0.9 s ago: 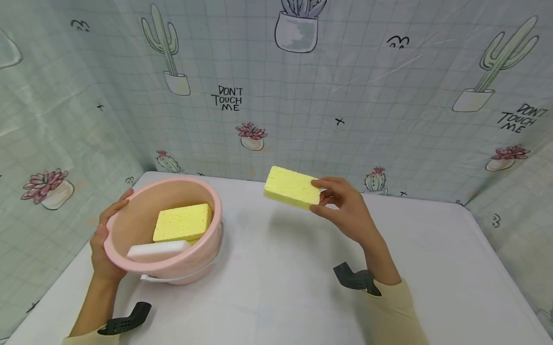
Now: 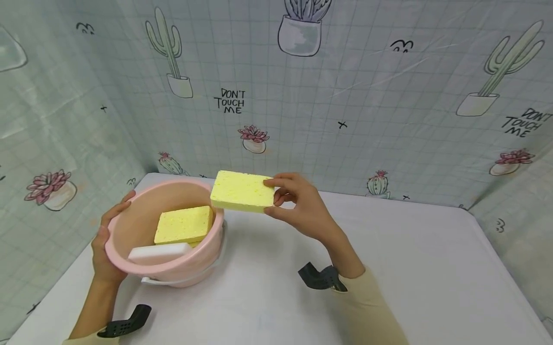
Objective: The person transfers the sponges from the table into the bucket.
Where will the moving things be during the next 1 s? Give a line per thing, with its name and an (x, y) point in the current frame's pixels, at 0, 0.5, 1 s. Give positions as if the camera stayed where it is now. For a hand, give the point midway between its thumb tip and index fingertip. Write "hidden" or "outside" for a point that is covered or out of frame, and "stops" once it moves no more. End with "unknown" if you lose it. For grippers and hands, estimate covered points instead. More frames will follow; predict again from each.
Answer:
yellow rectangular sponge: (243, 191) (204, 197) (172, 212)
right hand: (264, 199) (227, 202) (193, 212)

